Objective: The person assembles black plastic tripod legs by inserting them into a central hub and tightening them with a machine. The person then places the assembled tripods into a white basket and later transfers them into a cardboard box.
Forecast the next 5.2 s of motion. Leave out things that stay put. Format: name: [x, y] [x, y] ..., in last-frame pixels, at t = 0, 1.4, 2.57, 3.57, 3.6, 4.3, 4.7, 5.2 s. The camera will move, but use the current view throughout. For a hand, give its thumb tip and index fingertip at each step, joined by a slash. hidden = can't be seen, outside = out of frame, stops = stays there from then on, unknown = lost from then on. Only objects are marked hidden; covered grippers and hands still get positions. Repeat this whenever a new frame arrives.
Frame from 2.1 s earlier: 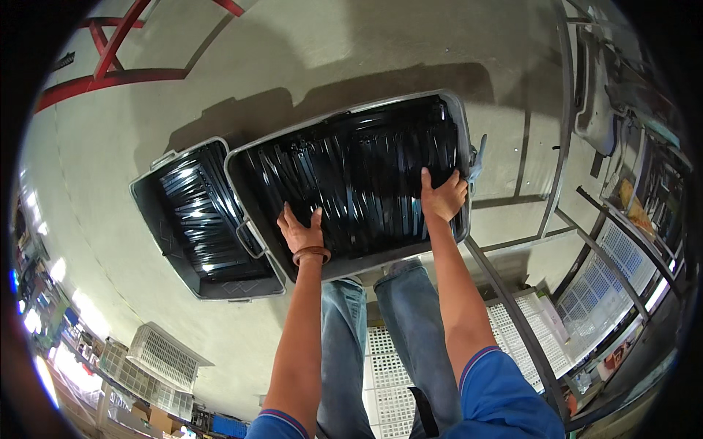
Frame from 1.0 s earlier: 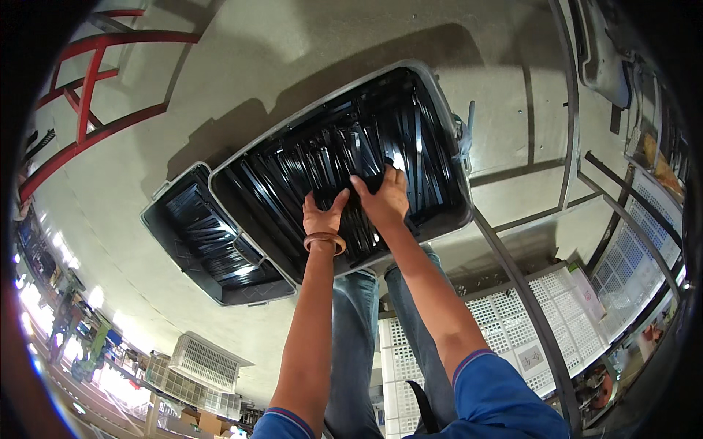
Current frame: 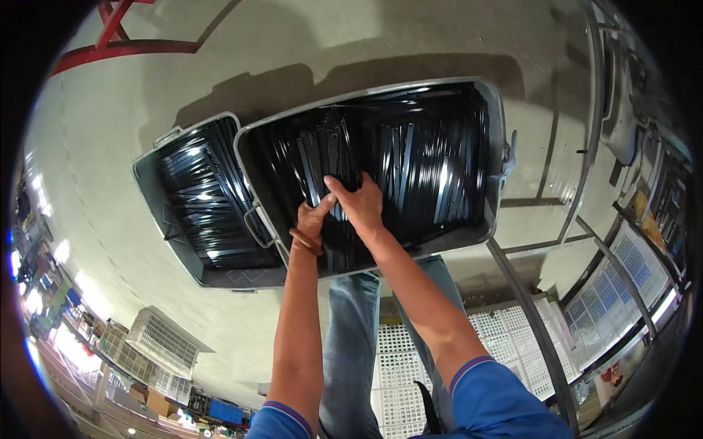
bundle of long black strips: [334, 192] outside hidden hidden hidden hidden hidden hidden
left hand: [334, 195]/[330, 189] outside unknown
right hand: [328, 179]/[350, 179] outside unknown

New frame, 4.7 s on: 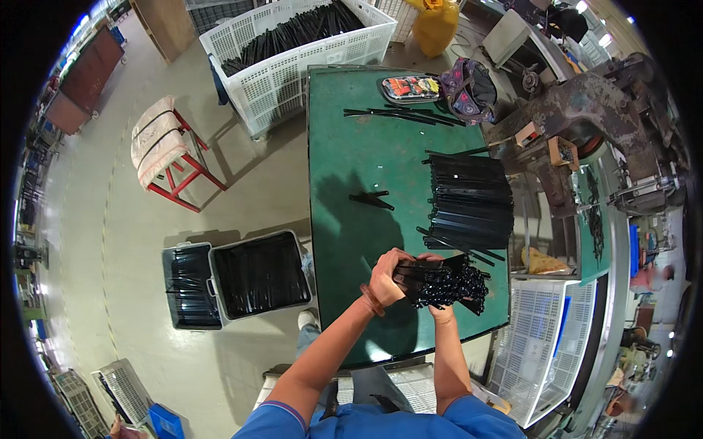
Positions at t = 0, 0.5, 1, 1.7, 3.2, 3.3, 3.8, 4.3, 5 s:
bundle of long black strips: [437, 282] [440, 276] [452, 283] [466, 286] [475, 241] [478, 241] [484, 252] [488, 266] [433, 278]
left hand: [411, 276]/[411, 261] [431, 284]/[421, 260] [423, 290]/[419, 259] [412, 284]/[413, 263] [416, 224]/[405, 205] [417, 227]/[402, 206] [436, 233]/[421, 213] [428, 255]/[425, 231] [217, 339]/[214, 335]
right hand: [416, 280]/[426, 260] [438, 280]/[441, 259] [431, 282]/[432, 262] [418, 285]/[424, 270] [471, 259]/[465, 255] [473, 259]/[467, 256] [476, 265]/[465, 280] [479, 277]/[469, 290] [305, 324]/[310, 321]

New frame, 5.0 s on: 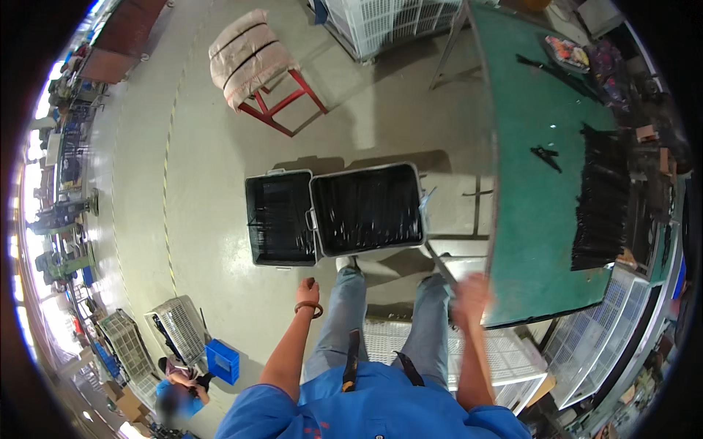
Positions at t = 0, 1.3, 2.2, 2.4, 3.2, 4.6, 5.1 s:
bundle of long black strips: hidden [353, 220] [346, 214] [356, 218] [347, 224] [533, 302] [552, 272]
left hand: [317, 284]/[312, 279] [342, 217]/[319, 217] [346, 216]/[337, 216] [358, 218]/[350, 219] [349, 232]/[347, 228] [517, 339]/[527, 313] [548, 258]/[547, 245]
right hand: [464, 278]/[465, 274] [367, 217]/[389, 217] [348, 214]/[365, 207] [361, 210]/[375, 212] [350, 224]/[351, 226] [519, 326]/[518, 302] [558, 282]/[576, 244]

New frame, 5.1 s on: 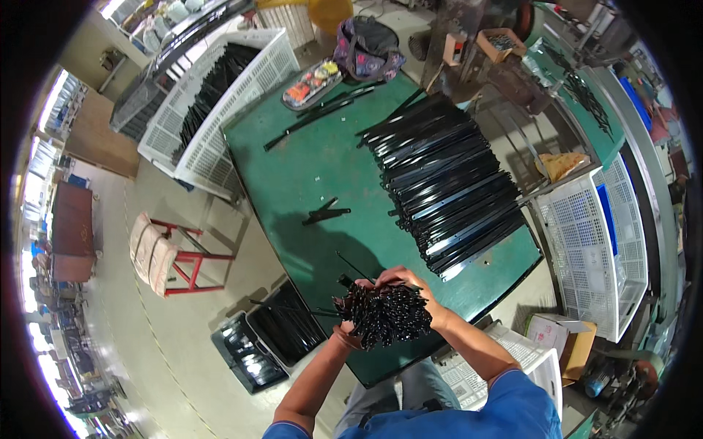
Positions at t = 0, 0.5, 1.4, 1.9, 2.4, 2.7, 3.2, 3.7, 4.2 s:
bundle of long black strips: [387, 313] [401, 333] [438, 328] [440, 328] [402, 270] [400, 273] [408, 339] [367, 253] [425, 154]
left hand: [382, 300]/[386, 284] [401, 312]/[397, 291] [400, 319]/[407, 300] [407, 326]/[401, 309] [397, 300]/[367, 276] [398, 304]/[366, 277] [370, 317]/[366, 302] [378, 266]/[357, 261] [430, 159]/[422, 147]
right hand: [389, 323]/[386, 275] [394, 323]/[387, 289] [419, 309]/[411, 292] [420, 309]/[409, 293] [393, 299]/[384, 275] [391, 298]/[382, 269] [391, 317]/[379, 299] [365, 248]/[363, 242] [437, 148]/[428, 154]

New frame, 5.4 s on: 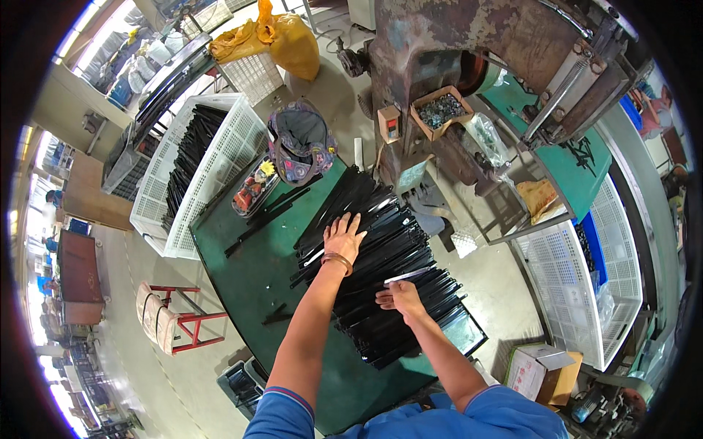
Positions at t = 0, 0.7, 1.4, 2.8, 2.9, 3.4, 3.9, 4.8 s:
left hand: [364, 233]/[358, 216] [339, 196]/[319, 183] [335, 216]/[324, 204] [549, 328]/[550, 321] [560, 334]/[561, 328] [566, 365]/[562, 362] [544, 357]/[538, 346] [536, 358]/[545, 340]
right hand: [390, 280]/[384, 287] [425, 283]/[425, 280] [434, 314]/[434, 311] [500, 410]/[499, 410] [510, 411]/[508, 412] [546, 388]/[539, 394] [524, 390]/[510, 397] [524, 381]/[510, 390]

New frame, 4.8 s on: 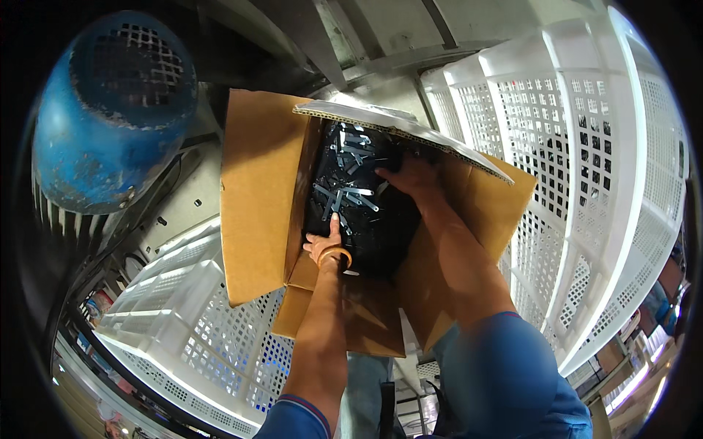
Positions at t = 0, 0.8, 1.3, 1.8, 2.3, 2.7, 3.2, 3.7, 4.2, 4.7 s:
handful of short black strips: hidden hidden [334, 240] [334, 236] [326, 256] [370, 293] outside outside outside outside
left hand: [336, 218]/[305, 239] [336, 226]/[309, 236] [323, 222]/[320, 232] [318, 232]/[328, 234] [313, 258]/[334, 244] [346, 272]/[369, 261] [392, 391]/[442, 354] outside outside outside
right hand: [378, 174]/[404, 146] [358, 221]/[360, 201] [334, 257]/[345, 224] [338, 252]/[340, 230] [333, 269]/[328, 240] [372, 292]/[358, 257] outside/[421, 432] outside outside outside

